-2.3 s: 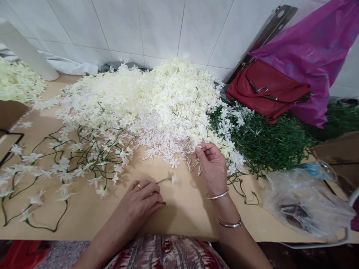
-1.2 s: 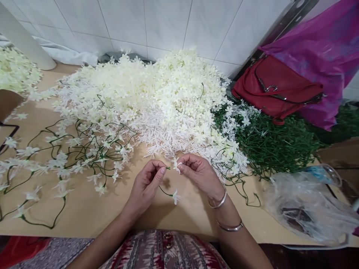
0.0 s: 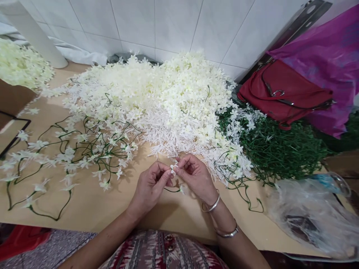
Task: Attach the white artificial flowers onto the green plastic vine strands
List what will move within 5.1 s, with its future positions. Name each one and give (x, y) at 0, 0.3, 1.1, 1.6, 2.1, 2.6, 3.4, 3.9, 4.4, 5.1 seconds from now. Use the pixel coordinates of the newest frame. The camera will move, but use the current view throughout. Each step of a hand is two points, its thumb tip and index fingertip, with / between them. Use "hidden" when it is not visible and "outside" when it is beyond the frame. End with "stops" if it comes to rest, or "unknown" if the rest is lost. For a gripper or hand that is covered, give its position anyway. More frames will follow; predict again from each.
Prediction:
green plastic vine strand: (168, 190) (168, 189) (169, 186) (169, 187) (168, 190) (167, 187) (162, 183) (165, 184) hidden hidden
white artificial flower: (173, 170) (174, 168) (175, 168) (176, 170) (176, 172) (173, 167) (166, 161) (168, 163) hidden hidden
left hand: (171, 171)/(170, 175) (171, 170)/(169, 175) (169, 170)/(170, 174) (170, 171)/(170, 175) (171, 172)/(171, 178) (168, 167)/(168, 172) (164, 163)/(165, 167) (165, 165)/(164, 170) (137, 164)/(107, 151) (157, 177)/(155, 168)
right hand: (173, 167)/(180, 169) (173, 168)/(181, 170) (174, 168)/(177, 167) (174, 170)/(175, 170) (174, 172)/(176, 173) (180, 165)/(180, 161) (170, 170)/(163, 164) (175, 167)/(169, 163) (187, 156)/(185, 155) (186, 157)/(185, 158)

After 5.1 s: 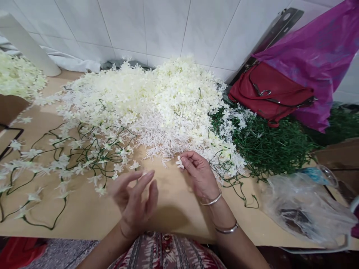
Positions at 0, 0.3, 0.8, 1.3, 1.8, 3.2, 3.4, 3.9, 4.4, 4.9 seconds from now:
white artificial flower: (180, 162) (171, 171) (167, 168) (165, 168) (168, 169) (166, 167) (165, 169) (165, 172) (163, 168) (169, 164)
left hand: (152, 179)/(149, 170) (166, 172)/(167, 169) (163, 171)/(162, 170) (163, 171)/(163, 172) (164, 171)/(165, 169) (165, 169)/(165, 171) (165, 168)/(165, 173) (160, 167)/(161, 170) (162, 169)/(158, 165) (165, 176)/(163, 171)
right hand: (180, 158)/(180, 159) (171, 165)/(171, 167) (170, 166)/(168, 167) (168, 169)/(165, 166) (173, 165)/(168, 165) (171, 167)/(165, 168) (170, 168)/(164, 171) (199, 152)/(200, 154) (174, 164)/(173, 158) (174, 164)/(173, 165)

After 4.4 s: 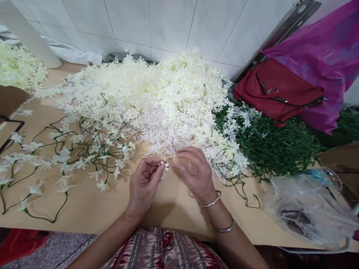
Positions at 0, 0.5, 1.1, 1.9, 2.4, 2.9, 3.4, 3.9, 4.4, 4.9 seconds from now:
white artificial flower: (165, 165) (172, 161) (175, 160) (179, 174) (162, 157) (160, 157) (165, 158) (172, 161) (173, 162) (188, 153)
thin white plastic stamen: hidden hidden hidden hidden (183, 152) (180, 155) (171, 163) (173, 162) (175, 162) (184, 155)
left hand: (164, 166)/(160, 162) (167, 173)/(165, 168) (157, 163)/(158, 157) (178, 173)/(179, 177) (161, 160)/(162, 158) (161, 159)/(160, 159) (163, 160)/(161, 158) (167, 164)/(169, 162) (168, 166)/(173, 163) (175, 154)/(174, 148)
right hand: (176, 162)/(176, 156) (176, 162)/(176, 163) (177, 161)/(177, 155) (187, 153)/(183, 150) (185, 155)/(183, 156) (184, 155)/(182, 154) (173, 163)/(176, 165) (173, 162)/(176, 162) (174, 162)/(175, 163) (190, 154)/(191, 156)

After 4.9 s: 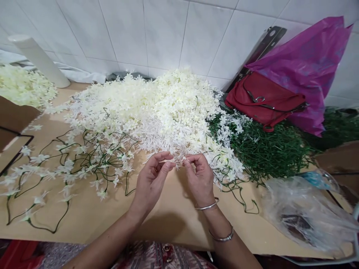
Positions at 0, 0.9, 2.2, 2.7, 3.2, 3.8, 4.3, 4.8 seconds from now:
white artificial flower: (183, 160) hidden hidden (180, 163) (186, 164) (174, 176) (173, 178) (171, 179)
green plastic vine strand: (197, 103) (197, 103) (178, 128) (159, 188) (153, 180) (161, 188) (163, 190) (162, 191)
left hand: (170, 161)/(169, 155) (174, 148)/(178, 145) (181, 138)/(175, 132) (161, 167)/(162, 168) (160, 167)/(160, 165) (164, 174)/(163, 174) (167, 178)/(166, 179) (168, 179)/(166, 182)
right hand: (185, 160)/(186, 162) (177, 166)/(174, 172) (181, 163)/(179, 168) (179, 164)/(180, 162) (183, 165)/(185, 163) (173, 175)/(174, 174) (172, 177)/(173, 177) (170, 179)/(172, 179)

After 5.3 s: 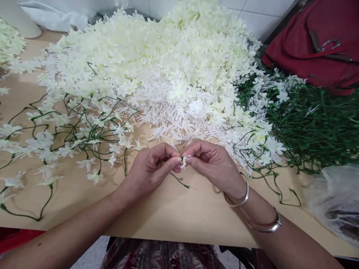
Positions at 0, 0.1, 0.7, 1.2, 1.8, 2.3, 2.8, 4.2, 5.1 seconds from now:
white artificial flower: (185, 161) (183, 161) (183, 159) (181, 159) (191, 169) stops
green plastic vine strand: (173, 175) (173, 175) (171, 181) (172, 180) (172, 190) (168, 178) stops
white artificial flower: hidden hidden hidden hidden hidden (190, 123) (187, 108) (197, 142) (199, 144)
thin white plastic stamen: hidden hidden hidden hidden hidden (209, 135) (210, 134) (199, 145) (203, 143)
left hand: (180, 159)/(177, 165) (180, 159)/(177, 165) (179, 160)/(178, 165) (181, 158)/(179, 163) (182, 167)/(186, 167) (190, 127)/(190, 123) (194, 107)/(194, 108) (199, 148)/(190, 149) (192, 146)/(194, 147)
right hand: (182, 158)/(185, 160) (182, 159)/(184, 158) (182, 160)/(183, 154) (180, 160)/(186, 158) (202, 134)/(196, 136) (212, 135)/(210, 137) (213, 134)/(211, 140) (198, 146)/(203, 152) (201, 145)/(204, 151)

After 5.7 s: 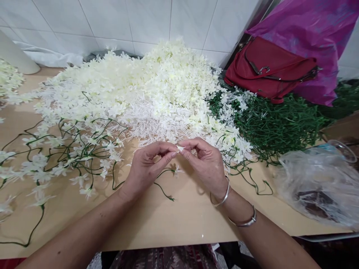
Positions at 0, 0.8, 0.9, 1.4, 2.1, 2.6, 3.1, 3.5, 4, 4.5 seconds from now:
white artificial flower: (177, 171) (184, 169) (183, 171) (179, 180) (176, 185) (173, 188) (176, 186) (175, 184) (169, 189) (176, 185)
green plastic vine strand: (156, 183) (172, 197) (186, 198) (164, 176) (163, 179) (161, 181) (163, 180) (163, 180) (159, 183) (164, 181)
white artificial flower: (180, 149) (198, 137) (197, 138) (185, 155) (180, 158) (179, 160) (177, 157) (177, 157) (176, 160) (179, 156)
left hand: (175, 154)/(177, 153) (177, 199)/(176, 203) (183, 196)/(186, 198) (173, 155)/(175, 156) (175, 158)/(175, 160) stops
right hand: (181, 149)/(180, 144) (196, 138)/(198, 138) (195, 139)/(198, 138) (183, 155)/(185, 154) (178, 159)/(181, 159) (177, 159)/(181, 158) (175, 158)/(179, 158) (175, 160)/(179, 157) (174, 159)/(181, 161) (175, 162)/(178, 155)

